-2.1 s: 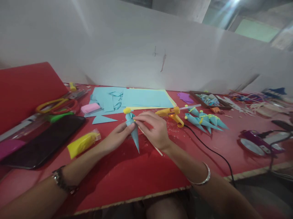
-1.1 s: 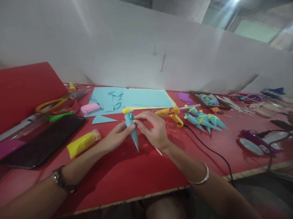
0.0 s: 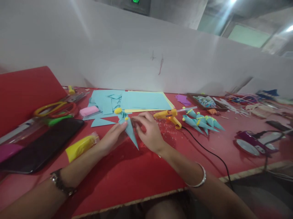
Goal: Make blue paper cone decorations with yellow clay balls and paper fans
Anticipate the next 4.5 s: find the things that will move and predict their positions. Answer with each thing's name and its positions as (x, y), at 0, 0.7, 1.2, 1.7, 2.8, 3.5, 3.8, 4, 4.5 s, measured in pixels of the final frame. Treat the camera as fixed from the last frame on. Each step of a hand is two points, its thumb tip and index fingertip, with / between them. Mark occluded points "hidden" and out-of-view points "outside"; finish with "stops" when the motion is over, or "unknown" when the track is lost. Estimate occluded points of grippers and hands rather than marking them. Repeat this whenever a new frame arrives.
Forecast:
blue paper cone with yellow clay balls: (129, 129) (127, 131) (120, 126) (123, 126) (123, 125) (121, 126) (119, 124) (118, 123) (124, 129)
small piece of yellow clay: hidden hidden (133, 123) hidden hidden hidden (129, 122) (131, 119) (136, 128)
left hand: (129, 120)/(135, 124) (127, 123)/(134, 129) (131, 125)/(127, 127) (135, 124)/(127, 131) (135, 124)/(128, 129) (129, 124)/(126, 130) (129, 120)/(128, 125) (128, 121)/(129, 123) (133, 125)/(133, 127)
right hand: (136, 124)/(130, 121) (133, 126)/(132, 128) (134, 123)/(133, 123) (132, 125)/(130, 125) (133, 126)/(130, 126) (133, 130)/(131, 133) (132, 129)/(129, 132) (134, 125)/(132, 127) (142, 120)/(135, 122)

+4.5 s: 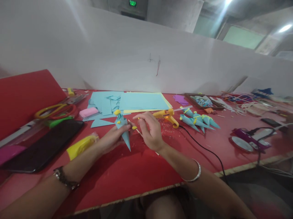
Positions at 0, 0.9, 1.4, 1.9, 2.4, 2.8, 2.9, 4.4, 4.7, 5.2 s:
blue paper cone with yellow clay balls: (124, 129) (128, 131) (128, 132) (129, 132) (129, 133) (129, 133) (129, 133) (120, 125) stops
small piece of yellow clay: (135, 128) (137, 132) (137, 133) (137, 133) hidden hidden hidden (129, 124) (130, 124) hidden
left hand: (132, 125)/(132, 127) (139, 136)/(135, 135) (140, 136)/(135, 135) (139, 136)/(135, 136) (140, 137)/(136, 137) (138, 137)/(136, 136) (138, 137)/(136, 136) (131, 127)/(129, 128) (131, 124)/(129, 127) (131, 124)/(130, 127)
right hand: (140, 119)/(134, 122) (137, 121)/(130, 120) (133, 123)/(129, 123) (133, 124)/(128, 123) (129, 127)/(128, 129) (130, 127)/(128, 127) (130, 127)/(128, 127) (133, 126)/(131, 125) (130, 126)/(129, 125) (131, 125)/(128, 125)

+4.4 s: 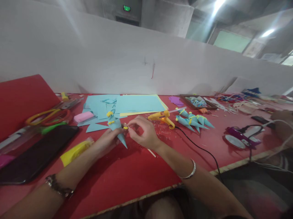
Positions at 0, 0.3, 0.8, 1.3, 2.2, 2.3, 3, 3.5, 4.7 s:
blue paper cone with yellow clay balls: (117, 129) (117, 129) (117, 127) (117, 127) (112, 124) (113, 124) (119, 129) (118, 129) (123, 137)
small piece of yellow clay: (125, 128) (126, 128) hidden hidden hidden hidden hidden hidden (134, 146)
left hand: (127, 130)/(125, 131) (127, 127)/(125, 131) (127, 127)/(127, 130) (128, 126)/(126, 129) (125, 122)/(123, 128) (126, 123)/(124, 128) (132, 131)/(131, 134) (132, 131)/(132, 134) (136, 145)/(134, 146)
right hand: (130, 129)/(128, 129) (126, 130)/(125, 128) (127, 128)/(124, 128) (127, 128)/(124, 127) (130, 125)/(126, 126) (129, 125)/(125, 126) (132, 122)/(131, 123) (134, 122)/(126, 117) (127, 127)/(126, 128)

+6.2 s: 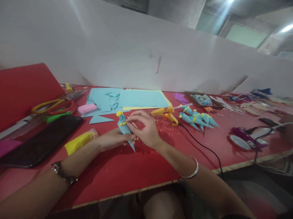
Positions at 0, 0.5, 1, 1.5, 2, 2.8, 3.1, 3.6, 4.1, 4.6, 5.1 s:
blue paper cone with yellow clay balls: (125, 130) (125, 130) (125, 129) (117, 119) (115, 119) (119, 120) (123, 124) (125, 123) (126, 126) stops
left hand: (138, 138)/(133, 139) (138, 139)/(134, 140) (138, 137)/(134, 136) (130, 119)/(127, 125) (131, 121)/(128, 126) (133, 123)/(125, 131) (133, 125)/(127, 130) (135, 127)/(130, 130) (136, 131)/(132, 134) stops
right hand: (129, 123)/(126, 124) (127, 123)/(126, 124) (129, 121)/(127, 120) (128, 122)/(127, 121) (129, 123)/(126, 122) (136, 115)/(131, 116) (134, 117)/(130, 116) (135, 116)/(130, 114) (130, 120)/(126, 118) (130, 119)/(127, 119) (130, 120)/(128, 120)

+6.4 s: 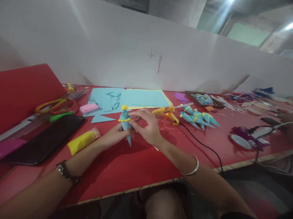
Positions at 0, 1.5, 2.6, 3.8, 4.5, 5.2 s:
blue paper cone with yellow clay balls: (126, 125) (129, 120) (131, 133) stops
bag of yellow clay: (83, 142) (83, 142) (98, 137) (113, 139) (115, 140) (102, 139)
left hand: (134, 132)/(135, 130) (137, 136)/(137, 134) (106, 137)/(104, 136) (125, 144)/(119, 134) (125, 143)/(119, 133) (123, 139)/(119, 128)
right hand: (131, 121)/(127, 118) (126, 127)/(127, 110) (125, 137)/(128, 123) (117, 140)/(117, 140) (125, 126)/(124, 127) (135, 117)/(132, 116)

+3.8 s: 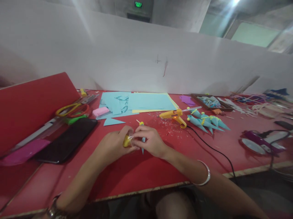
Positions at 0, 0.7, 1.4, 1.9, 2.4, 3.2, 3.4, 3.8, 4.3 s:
blue paper cone with yellow clay balls: (142, 137) (142, 137) (142, 137) (140, 132) (140, 121) (142, 121) stops
bag of yellow clay: (128, 140) (129, 141) (117, 140) (109, 140) stops
left hand: (137, 146)/(130, 136) (136, 145)/(130, 135) (134, 141)/(130, 130) (143, 134)/(135, 133) (145, 123)/(141, 122) (149, 123)/(144, 121) (149, 123)/(145, 124) stops
right hand: (131, 141)/(130, 142) (138, 128)/(137, 129) (146, 120)/(143, 119) (149, 117)/(145, 115) (148, 119)/(142, 118) (150, 117)/(149, 118) (151, 116)/(148, 118) (150, 117)/(145, 116) (148, 119)/(143, 116)

